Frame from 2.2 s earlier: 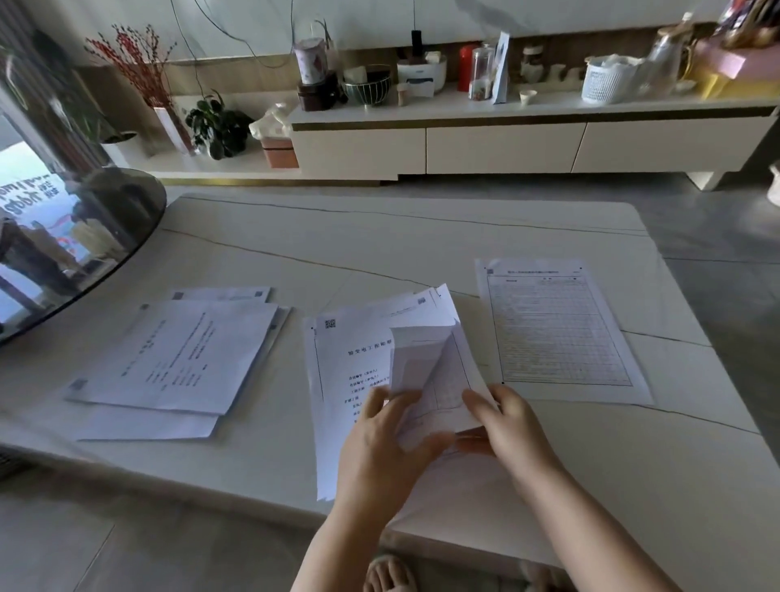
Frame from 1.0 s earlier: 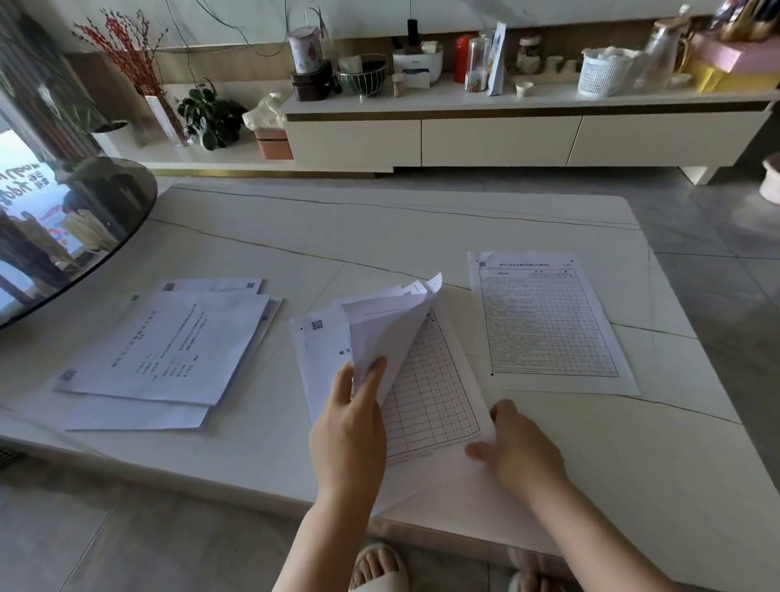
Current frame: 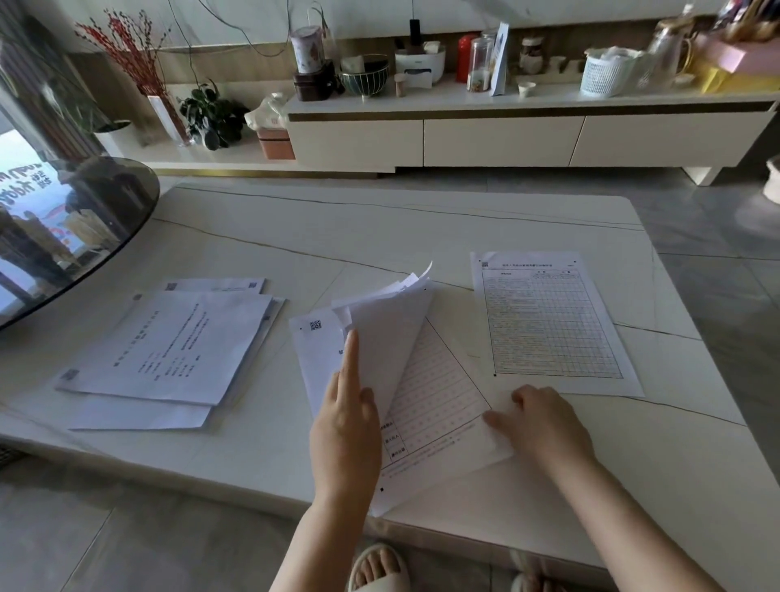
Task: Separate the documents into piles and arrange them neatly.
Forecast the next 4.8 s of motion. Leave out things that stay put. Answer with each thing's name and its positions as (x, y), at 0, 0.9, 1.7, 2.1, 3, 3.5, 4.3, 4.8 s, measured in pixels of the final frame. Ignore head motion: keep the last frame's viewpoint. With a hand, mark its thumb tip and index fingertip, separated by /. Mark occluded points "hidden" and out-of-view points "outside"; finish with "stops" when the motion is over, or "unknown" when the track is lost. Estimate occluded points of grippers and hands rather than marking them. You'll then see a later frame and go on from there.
stack of white printed documents: (392, 385) (394, 390) (414, 379) (438, 387) (433, 382) (393, 342) (373, 383) (379, 380)
sheet with dense text table: (548, 320) (548, 320) (548, 320) (548, 319) (620, 303) (468, 368) (466, 386) (454, 383)
left hand: (361, 387)/(341, 332) (365, 403)/(364, 361) (381, 390)/(385, 351) (416, 393)/(420, 358) (393, 381)/(396, 349) (375, 372)/(372, 335) (430, 418)/(417, 353) (421, 405)/(387, 344)
right hand: (485, 413)/(514, 401) (488, 362)/(473, 366) (511, 385)/(516, 415) (581, 376)/(596, 366) (693, 352)/(697, 379) (542, 371)/(548, 406) (516, 380)/(511, 390) (499, 401)/(497, 376)

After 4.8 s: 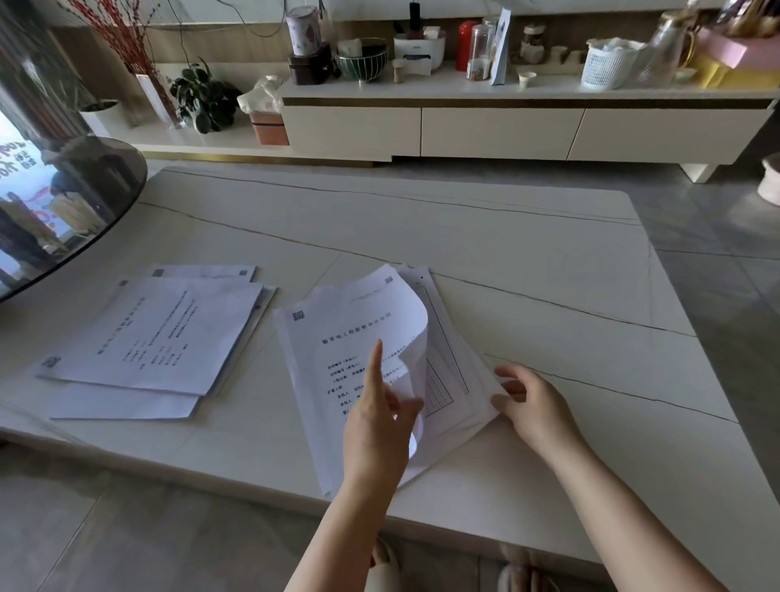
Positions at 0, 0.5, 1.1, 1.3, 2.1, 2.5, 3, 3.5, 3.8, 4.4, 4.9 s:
stack of white printed documents: (372, 372) (376, 372) (355, 360) (361, 362) (363, 375) (370, 374) (365, 374) (353, 358) (364, 365) (388, 375) (357, 365)
sheet with blank grid table: hidden hidden hidden hidden hidden hidden (407, 366) (413, 366) (473, 334) (572, 263) (457, 329)
left hand: (415, 398)/(381, 336) (339, 386)/(349, 388) (395, 374)/(400, 366) (429, 393)/(421, 363) (346, 378)/(352, 400) (384, 386)/(395, 391) (344, 383)/(352, 403) (341, 378)/(338, 409) (360, 383)/(353, 414) (408, 387)/(391, 410) (326, 348)/(344, 348)
right hand: (493, 395)/(492, 370) (449, 398)/(466, 389) (444, 363)/(443, 375) (439, 359)/(423, 355) (428, 406)/(438, 403) (446, 354)/(431, 352) (469, 394)/(475, 386) (459, 389)/(458, 396) (545, 362)/(527, 350) (656, 342)/(638, 314) (542, 360)/(517, 352)

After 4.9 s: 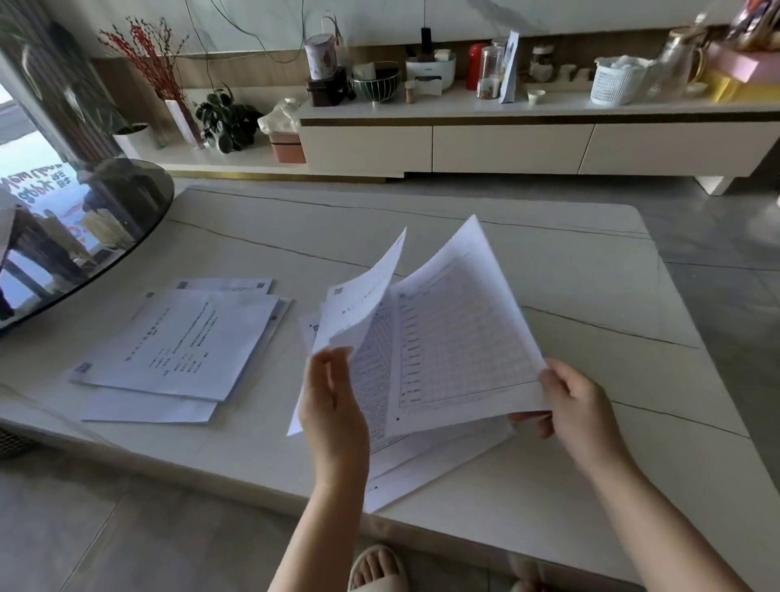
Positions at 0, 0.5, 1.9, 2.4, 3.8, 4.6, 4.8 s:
stack of white printed documents: (366, 372) (383, 362) (404, 390) (406, 392) (406, 384) (416, 381) (421, 382)
sheet with blank grid table: (461, 339) (450, 361) hidden hidden hidden hidden hidden
left hand: (338, 356)/(354, 356) (434, 407)/(429, 395) (407, 391)/(393, 338) (388, 390)/(382, 341) (394, 391)/(382, 336) (445, 405)/(432, 388) (473, 430)/(443, 388)
right hand: (545, 371)/(521, 363) (460, 364)/(453, 350) (490, 378)/(514, 401) (492, 389)/(487, 395) (462, 438)/(500, 421) (504, 378)/(515, 406) (500, 370)/(494, 371)

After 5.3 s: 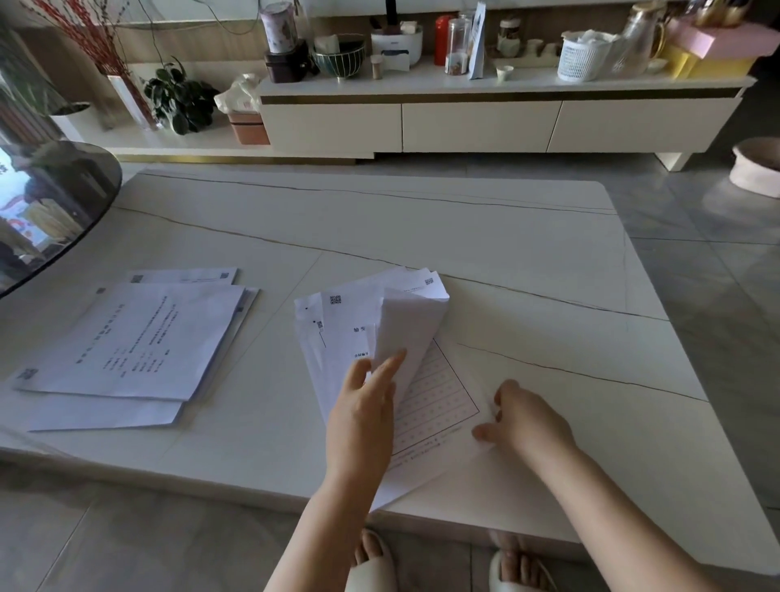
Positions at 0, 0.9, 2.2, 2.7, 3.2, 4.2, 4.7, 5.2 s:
stack of white printed documents: (396, 378) (386, 361) (392, 356) (419, 375) (433, 390) (510, 320) (503, 319) (507, 350)
left hand: (385, 381)/(398, 345) (378, 381)/(372, 321) (383, 375)/(383, 371) (416, 373)/(380, 333) (407, 398)/(407, 390) (430, 310)/(397, 311) (412, 283)/(395, 292) (444, 334)/(433, 331)
right hand: (473, 426)/(498, 403) (469, 391)/(487, 372) (467, 359)/(452, 358) (519, 349)/(502, 380) (485, 379)/(480, 374) (631, 304)/(645, 275) (609, 284)/(613, 259) (591, 337)/(591, 301)

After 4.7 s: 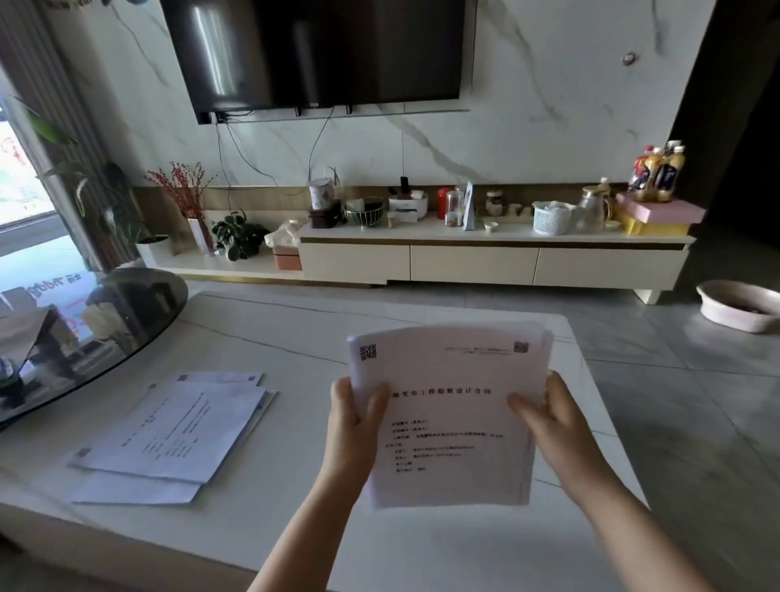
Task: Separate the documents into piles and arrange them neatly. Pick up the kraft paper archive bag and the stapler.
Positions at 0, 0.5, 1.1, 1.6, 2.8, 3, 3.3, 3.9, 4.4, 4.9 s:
stack of white printed documents: (448, 417) (458, 445) (458, 431) (454, 461) (444, 462) stops
left hand: (381, 386)/(370, 392) (405, 426)/(397, 423) (404, 459)/(399, 455) (400, 471)/(395, 479) outside outside outside (391, 293)/(398, 298) (274, 280)/(294, 291) outside
right hand: (508, 394)/(507, 377) (508, 433)/(507, 407) (513, 469)/(513, 463) (498, 484)/(507, 462) outside outside outside (520, 271)/(498, 281) (361, 251)/(335, 269) outside

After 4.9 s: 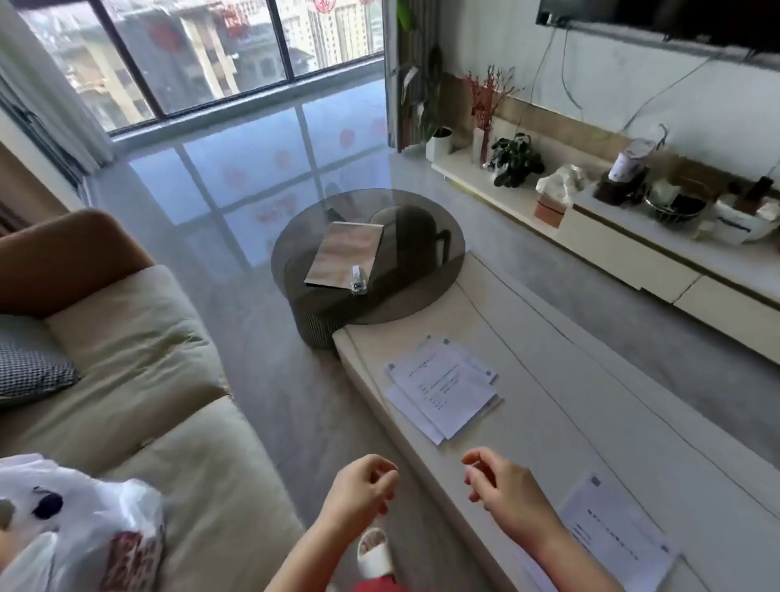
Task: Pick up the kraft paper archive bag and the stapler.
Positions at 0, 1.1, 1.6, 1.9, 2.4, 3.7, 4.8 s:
kraft paper archive bag: (345, 255) (345, 255) (345, 255) (344, 256) (348, 270) (387, 215) (430, 384)
white and silver stapler: (358, 280) (358, 280) (358, 280) (358, 281) (365, 300) (364, 218) (373, 489)
left hand: (392, 475)/(398, 478) (265, 254)/(269, 253) (288, 227)/(288, 227) (309, 248)/(307, 254) (325, 259)/(321, 265) (335, 168)/(343, 168) (407, 333)/(416, 338)
right hand: (467, 471)/(459, 470) (319, 252)/(313, 255) (331, 237)/(328, 236) (343, 258)/(348, 259) (354, 274)/(363, 276) (324, 170)/(337, 177) (352, 445)/(359, 445)

